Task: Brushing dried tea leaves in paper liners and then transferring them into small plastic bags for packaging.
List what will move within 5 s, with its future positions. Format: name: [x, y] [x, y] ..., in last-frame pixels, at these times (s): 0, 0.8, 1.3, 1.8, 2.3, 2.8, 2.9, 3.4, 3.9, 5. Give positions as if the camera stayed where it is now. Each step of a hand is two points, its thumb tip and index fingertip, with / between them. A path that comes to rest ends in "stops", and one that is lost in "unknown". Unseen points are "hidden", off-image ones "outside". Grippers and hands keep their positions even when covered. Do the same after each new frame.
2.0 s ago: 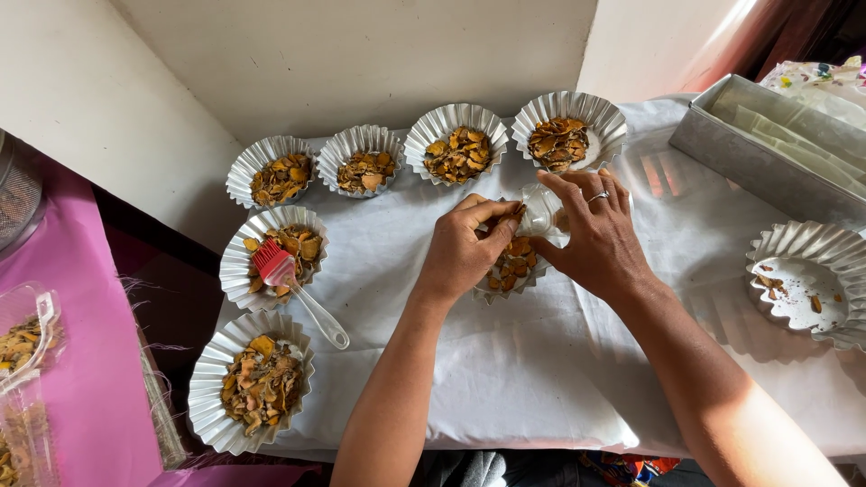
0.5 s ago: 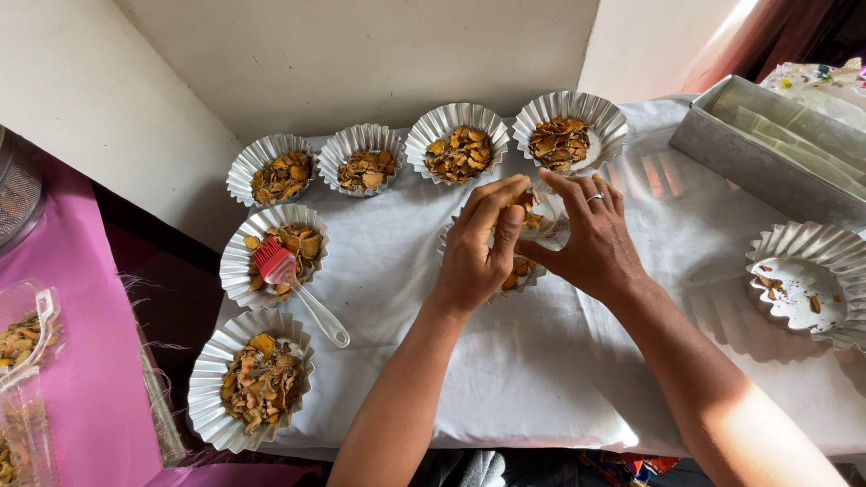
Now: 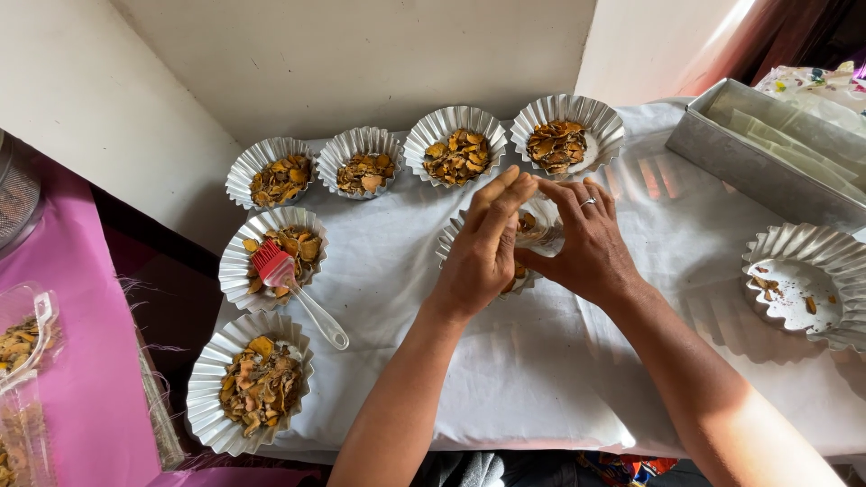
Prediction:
small clear plastic bag: [539, 223] [558, 198] [554, 202] [535, 217] [541, 217] [544, 213] [558, 195] [578, 179] [603, 171] [582, 181]
fluted silver cup liner: [491, 254] [491, 254] [491, 254] [491, 254] [491, 254] [491, 254] [491, 254] [496, 253] [514, 225] [513, 250]
bunch of dried brown tea pieces: [529, 223] [554, 204] [547, 206] [522, 221] [533, 218] [539, 212] [558, 204] [578, 182] [602, 173] [584, 184]
left hand: [512, 213]/[534, 181] [514, 278]/[518, 254] [511, 251]/[511, 250] [511, 204]/[510, 193] [506, 218]/[531, 203] [524, 217]/[530, 203] [500, 206]/[507, 191] [460, 248]/[467, 235] [464, 241]/[473, 216] [531, 263]/[528, 245]
right hand: [513, 255]/[538, 180] [529, 228]/[576, 159] [527, 232]/[565, 159] [519, 250]/[538, 174] [518, 248]/[541, 174] [522, 240]/[549, 167] [523, 229]/[570, 158] [538, 207]/[597, 157] [558, 190]/[626, 139] [544, 203]/[601, 147]

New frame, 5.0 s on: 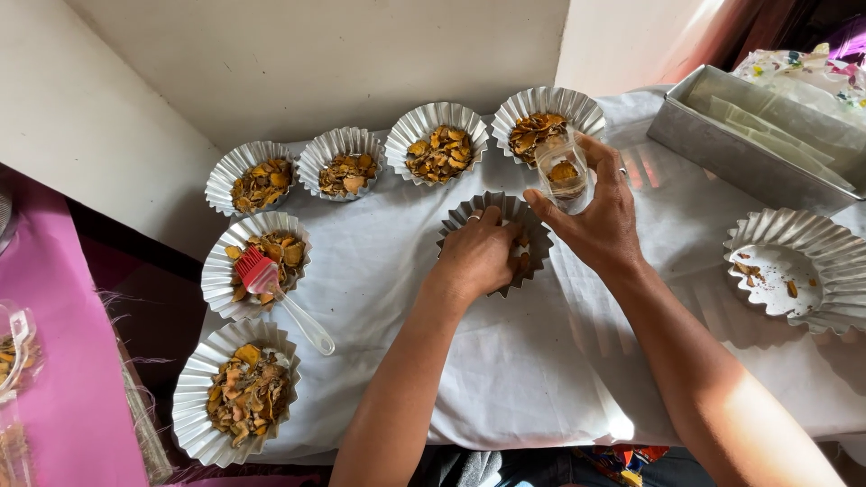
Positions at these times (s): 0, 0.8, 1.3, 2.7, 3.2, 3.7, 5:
small clear plastic bag: [563, 173] [552, 178] [538, 200] [541, 189] stops
bunch of dried brown tea pieces: [564, 176] [553, 182] [534, 203] [541, 191] stops
left hand: [517, 257]/[513, 239] [490, 240]/[499, 237] [516, 193]/[528, 175] [491, 254]/[498, 235] [488, 255]/[502, 246] [490, 263]/[500, 262] [504, 248]/[499, 235]
right hand: [525, 197]/[580, 138] [521, 208]/[568, 142] [508, 230]/[537, 159] [515, 219]/[552, 149] stops

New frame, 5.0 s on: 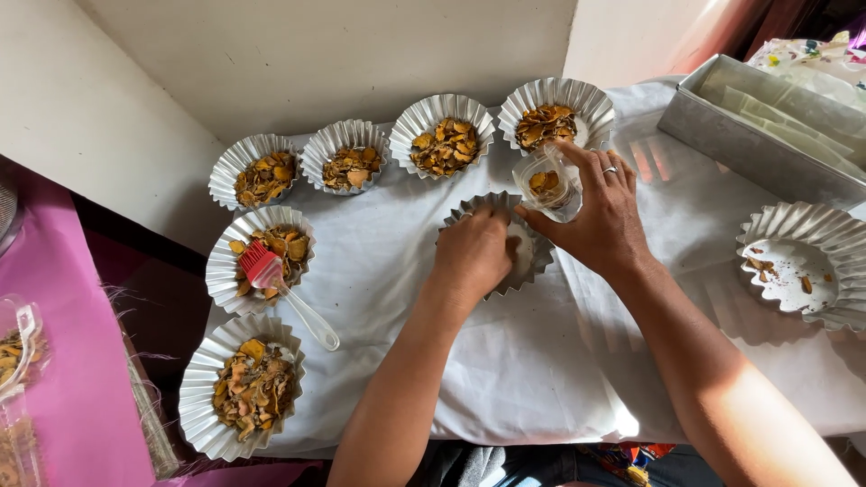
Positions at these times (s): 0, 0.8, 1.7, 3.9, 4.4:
small clear plastic bag: [545, 181] [543, 183] [543, 187] [728, 234] [728, 234]
fluted silver cup liner: [498, 243] [498, 243] [498, 243] [538, 232] [529, 224]
bunch of dried brown tea pieces: [544, 184] [541, 186] [547, 196] hidden [748, 235]
left hand: [510, 242]/[505, 229] [474, 191]/[482, 179] [528, 196]/[525, 182] [483, 212]/[473, 182] [468, 188]/[465, 167]
right hand: [523, 215]/[556, 140] [522, 217]/[554, 143] [522, 223]/[553, 139] [718, 191]/[724, 161] [529, 263]/[527, 243]

